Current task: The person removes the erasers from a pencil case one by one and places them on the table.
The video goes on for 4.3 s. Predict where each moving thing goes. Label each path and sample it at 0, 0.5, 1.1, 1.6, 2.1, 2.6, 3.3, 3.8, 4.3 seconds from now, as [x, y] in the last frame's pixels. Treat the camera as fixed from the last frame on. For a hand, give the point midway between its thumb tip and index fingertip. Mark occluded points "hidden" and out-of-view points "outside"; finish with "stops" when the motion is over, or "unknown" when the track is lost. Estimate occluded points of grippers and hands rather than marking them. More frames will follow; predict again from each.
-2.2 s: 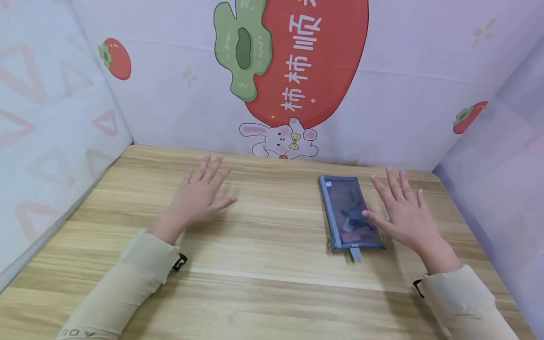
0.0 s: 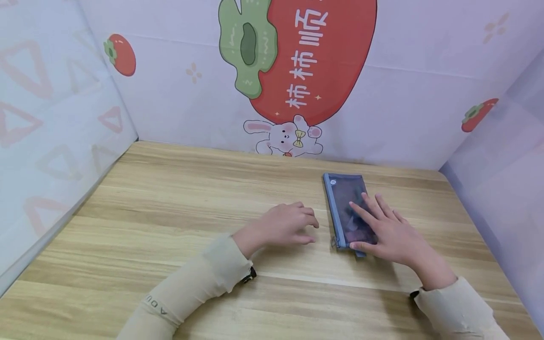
left hand: [316, 235] [330, 239] [334, 243] [333, 248] [334, 249] [334, 246] [329, 237] [328, 236] [327, 229]

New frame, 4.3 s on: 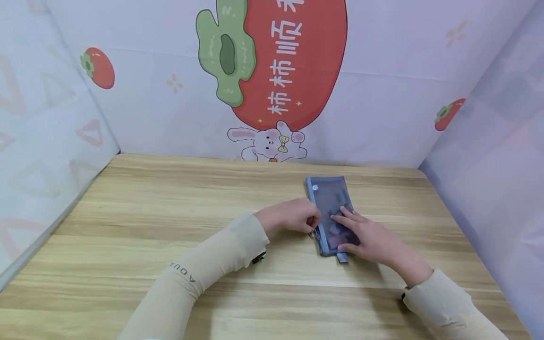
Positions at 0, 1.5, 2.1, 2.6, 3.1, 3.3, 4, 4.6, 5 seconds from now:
left hand: [313, 231] [310, 217] [309, 213] [307, 206] [307, 203] [306, 200] [304, 192] [305, 184] [303, 180]

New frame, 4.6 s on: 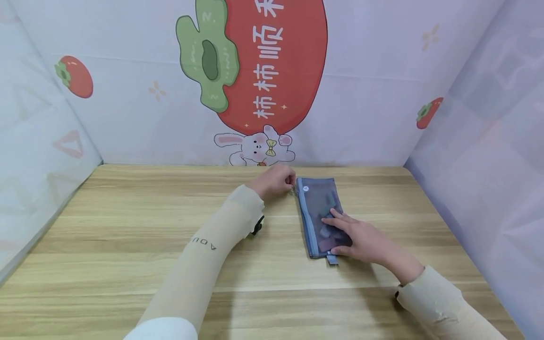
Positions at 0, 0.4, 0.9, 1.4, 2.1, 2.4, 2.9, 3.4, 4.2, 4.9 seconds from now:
left hand: [293, 187] [291, 182] [292, 178] [289, 180] [284, 193] [285, 212] [296, 228] [310, 239] [313, 233] [317, 225]
right hand: [328, 237] [328, 237] [329, 237] [329, 238] [323, 241] [316, 249] [320, 245] [328, 237] [340, 231] [330, 210]

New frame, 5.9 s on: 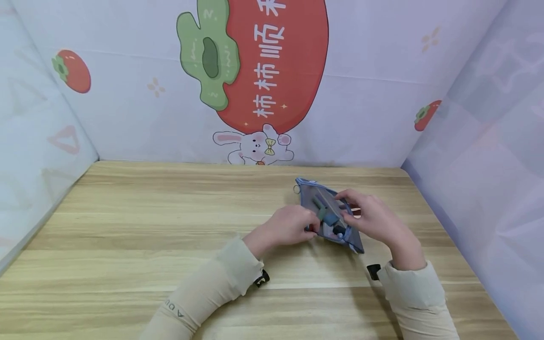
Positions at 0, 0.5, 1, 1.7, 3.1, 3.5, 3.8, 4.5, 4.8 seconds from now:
left hand: [318, 237] [317, 240] [325, 223] [336, 226] [337, 225] [337, 224] [335, 224] [329, 222] [326, 223]

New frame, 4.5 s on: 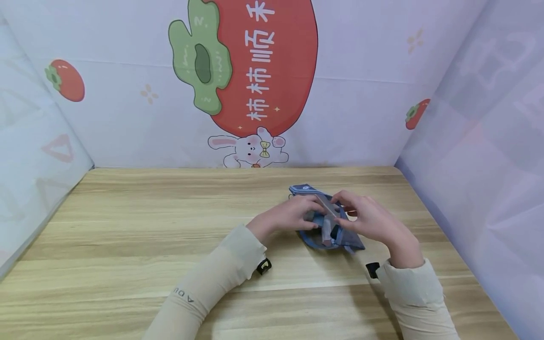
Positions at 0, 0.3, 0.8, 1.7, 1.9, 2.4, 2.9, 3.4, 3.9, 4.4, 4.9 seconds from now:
blue eraser: [318, 219] [315, 221] [307, 220] [289, 217] [281, 216] [267, 210] [258, 204] [245, 202] [232, 200] [227, 202] [225, 206]
left hand: [324, 221] [321, 222] [312, 223] [293, 221] [286, 220] [271, 214] [260, 209] [248, 205] [235, 203] [230, 206] [227, 210]

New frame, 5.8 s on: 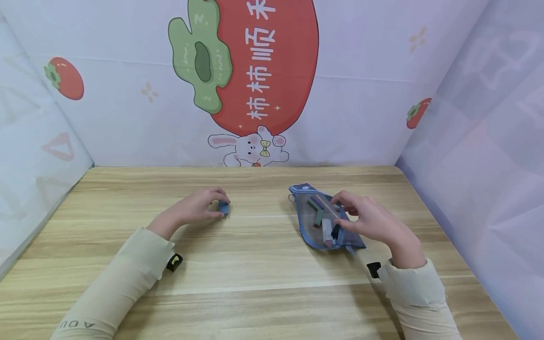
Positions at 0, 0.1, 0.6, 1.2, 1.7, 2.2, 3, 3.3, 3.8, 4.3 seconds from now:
left hand: [225, 212] [225, 212] [227, 214] [226, 214] [226, 214] [225, 209] [243, 207] [252, 210] [265, 210] [280, 212]

